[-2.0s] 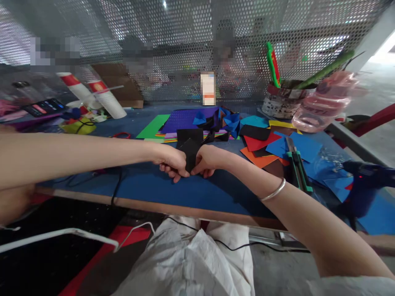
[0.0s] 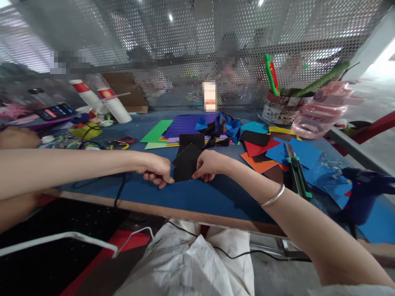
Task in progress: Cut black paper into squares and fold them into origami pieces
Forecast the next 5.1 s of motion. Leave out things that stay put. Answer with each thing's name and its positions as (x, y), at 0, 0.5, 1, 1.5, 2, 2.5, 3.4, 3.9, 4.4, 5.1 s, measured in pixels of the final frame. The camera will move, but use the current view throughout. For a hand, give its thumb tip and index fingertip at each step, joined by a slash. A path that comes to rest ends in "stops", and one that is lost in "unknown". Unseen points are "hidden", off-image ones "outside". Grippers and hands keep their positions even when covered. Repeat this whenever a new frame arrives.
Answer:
folded black paper square: (186, 163) (185, 163) (190, 161) (187, 163) (190, 160) (188, 163) (182, 163) (180, 169) (174, 157) (174, 157)
left hand: (178, 190)/(159, 188) (179, 187)/(158, 187) (196, 185)/(174, 186) (184, 188)/(165, 186) (190, 187)/(171, 186) (185, 184)/(173, 186) (180, 161)/(165, 164) (184, 152)/(182, 157) (166, 145)/(186, 159) (169, 153)/(187, 154)
right hand: (192, 181)/(199, 177) (191, 181)/(199, 177) (192, 180)/(198, 177) (192, 181)/(200, 177) (192, 180)/(198, 177) (193, 181)/(199, 177) (190, 175)/(195, 170) (189, 180)/(188, 169) (185, 156)/(180, 158) (186, 156)/(171, 147)

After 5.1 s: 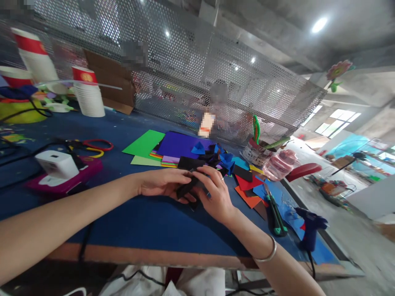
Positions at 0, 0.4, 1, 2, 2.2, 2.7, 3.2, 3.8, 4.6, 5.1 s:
folded black paper square: (188, 185) (186, 183) (193, 183) (193, 183) (192, 184) (192, 182) (192, 174) (194, 178) (194, 169) (196, 168)
left hand: (193, 182)/(198, 183) (194, 176)/(196, 184) (196, 191)/(195, 185) (194, 179)/(184, 182) (196, 180)/(184, 182) (197, 172)/(193, 181) (187, 166)/(193, 170) (193, 174)/(193, 170) (194, 170)/(196, 171) (197, 179)/(197, 176)
right hand: (199, 184)/(189, 173) (195, 184)/(193, 177) (198, 182)/(199, 185) (194, 185)/(198, 187) (194, 186)/(198, 188) (194, 185)/(196, 184) (202, 181)/(197, 176) (209, 183)/(196, 186) (189, 192)/(191, 189) (198, 181)/(197, 186)

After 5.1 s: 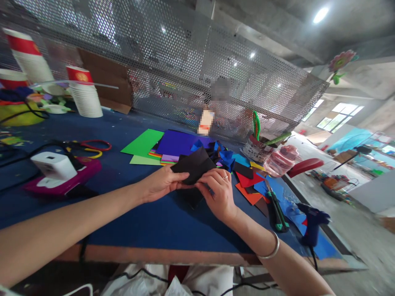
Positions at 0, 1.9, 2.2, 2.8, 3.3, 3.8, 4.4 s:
folded black paper square: (194, 166) (189, 191) stops
left hand: (196, 178)/(196, 174) (183, 213)/(187, 221) (182, 210)/(187, 219) (180, 212)/(191, 221) (180, 214)/(192, 218) (182, 220)/(197, 210) (185, 218)/(195, 211)
right hand: (198, 180)/(197, 184) (198, 204)/(202, 206) stops

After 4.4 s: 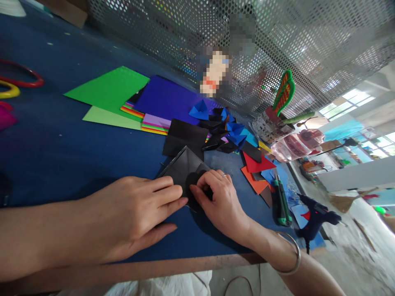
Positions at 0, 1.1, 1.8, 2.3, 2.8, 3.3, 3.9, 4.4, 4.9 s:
folded black paper square: (183, 173) (184, 171) (183, 172) (186, 175) (186, 177) (186, 179) (186, 180) (186, 180) (188, 183)
left hand: (175, 217)/(189, 203) (175, 215)/(189, 206) (179, 214)/(189, 203) (172, 212)/(184, 208) (153, 165)/(183, 179) (159, 171)/(182, 187) (153, 187)/(186, 188) (162, 175)/(191, 174) (166, 202)/(175, 212)
right hand: (194, 185)/(198, 194) (188, 189)/(200, 182) (189, 191)/(196, 182) (202, 188)/(206, 177) (207, 188)/(193, 194) (203, 193)/(188, 195) (203, 194)/(189, 194) (202, 194)/(189, 194) (203, 196)/(186, 205)

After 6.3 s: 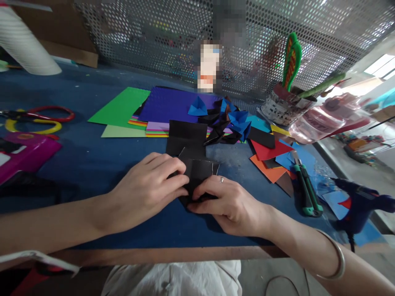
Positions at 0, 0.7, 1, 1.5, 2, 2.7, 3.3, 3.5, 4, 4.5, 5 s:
left hand: (185, 183)/(185, 186) (180, 194)/(187, 199) (180, 195)/(189, 189) (184, 190)/(189, 189) (179, 203)/(188, 204) (178, 226)/(190, 205) (179, 230)/(190, 207) (179, 228)/(188, 205) (180, 227)/(190, 205) (175, 222)/(182, 208) (180, 226)/(185, 204)

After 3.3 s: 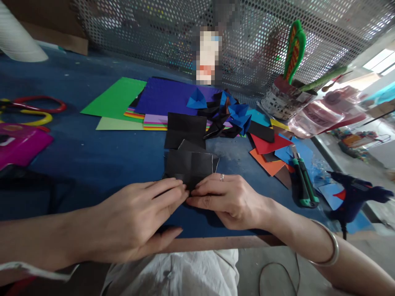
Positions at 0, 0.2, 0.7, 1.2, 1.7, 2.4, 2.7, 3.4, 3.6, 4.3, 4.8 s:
left hand: (180, 222)/(190, 200) (180, 220)/(188, 198) (181, 219)/(190, 197) (176, 214)/(182, 200) (181, 218)/(185, 196) (170, 191)/(171, 176) (169, 199)/(177, 184) (175, 201)/(186, 187) (177, 200)/(185, 185) (174, 210)/(184, 201) (175, 211)/(183, 206)
right hand: (209, 199)/(186, 205) (208, 198)/(186, 206) (212, 199)/(192, 210) (211, 196)/(185, 201) (207, 198)/(185, 203) (207, 199)/(185, 202) (206, 200)/(184, 203) (203, 202)/(184, 204) (213, 184)/(190, 183) (211, 166)/(201, 150) (211, 168)/(201, 157)

